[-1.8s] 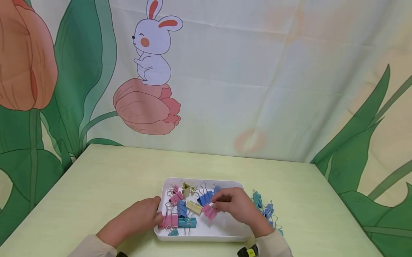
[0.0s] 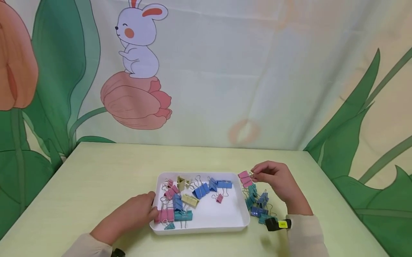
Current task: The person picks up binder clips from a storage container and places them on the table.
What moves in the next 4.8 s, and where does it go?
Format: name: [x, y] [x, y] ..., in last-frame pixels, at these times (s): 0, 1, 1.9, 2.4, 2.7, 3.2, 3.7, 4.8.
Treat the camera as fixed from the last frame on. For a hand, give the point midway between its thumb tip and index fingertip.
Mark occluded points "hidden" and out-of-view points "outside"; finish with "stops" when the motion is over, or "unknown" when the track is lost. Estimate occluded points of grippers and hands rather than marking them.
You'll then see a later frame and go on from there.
large pink binder clip: [245, 179] [257, 192] [252, 200] stops
right hand: [244, 169] [251, 180] [245, 182] [243, 181] [237, 181] [223, 183] [215, 186] [210, 193]

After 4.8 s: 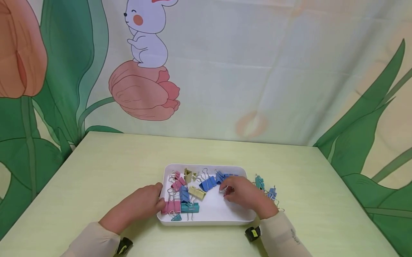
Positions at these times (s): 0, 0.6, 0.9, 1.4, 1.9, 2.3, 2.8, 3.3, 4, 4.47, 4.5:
small pink binder clip: [226, 191] [226, 192] [227, 189] [236, 180] [251, 174] [262, 172] [272, 174] [273, 177] [270, 185] [267, 189] [267, 189]
right hand: [216, 187] [216, 188] [217, 186] [225, 177] [241, 169] [251, 168] [259, 169] [259, 172] [256, 177] [258, 174] [259, 174]

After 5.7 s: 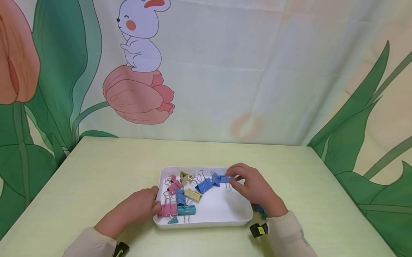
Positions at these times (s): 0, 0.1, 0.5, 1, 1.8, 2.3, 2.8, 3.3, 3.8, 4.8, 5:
yellow binder clip: [192, 195] [192, 195] [192, 195] [192, 195] [193, 194] [191, 197] [193, 199] [197, 195] [209, 190] [244, 179] [248, 177]
right hand: [221, 174] [219, 174] [210, 178] [198, 183] [187, 188] [187, 187] [189, 184] [195, 180] [206, 175] [238, 164] [243, 163]

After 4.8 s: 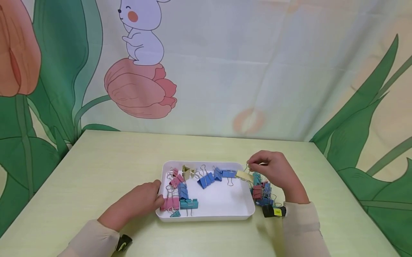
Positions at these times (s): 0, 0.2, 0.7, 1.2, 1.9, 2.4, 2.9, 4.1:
yellow binder clip: [245, 176] [249, 174] [257, 174] [257, 176] [254, 180] stops
right hand: [240, 161] [244, 160] [250, 160] [250, 162] [249, 162] [248, 161] [236, 162] [205, 179]

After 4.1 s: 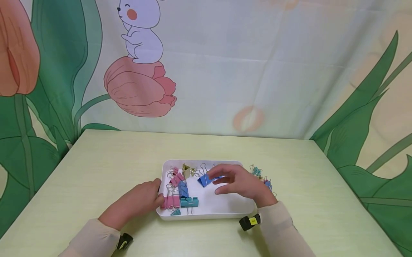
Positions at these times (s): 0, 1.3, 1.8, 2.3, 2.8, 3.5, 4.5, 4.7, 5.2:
large teal binder clip: [189, 202] [189, 202] [189, 202] [193, 205] [197, 199] [211, 184] [246, 166] [251, 165] [263, 165]
right hand: [206, 177] [185, 194] [185, 197] [187, 189] [192, 182] [206, 168] [241, 152] [246, 151] [256, 150]

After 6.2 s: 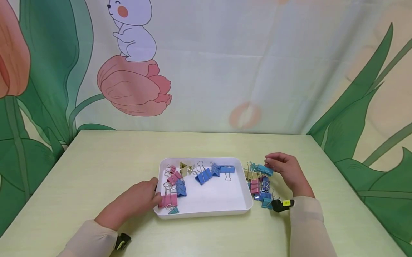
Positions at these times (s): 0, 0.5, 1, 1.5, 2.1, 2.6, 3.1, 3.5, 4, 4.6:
right hand: [255, 154] [255, 155] [259, 153] [263, 151] [259, 150] [255, 147] [245, 147] [237, 150] [225, 156] [212, 164]

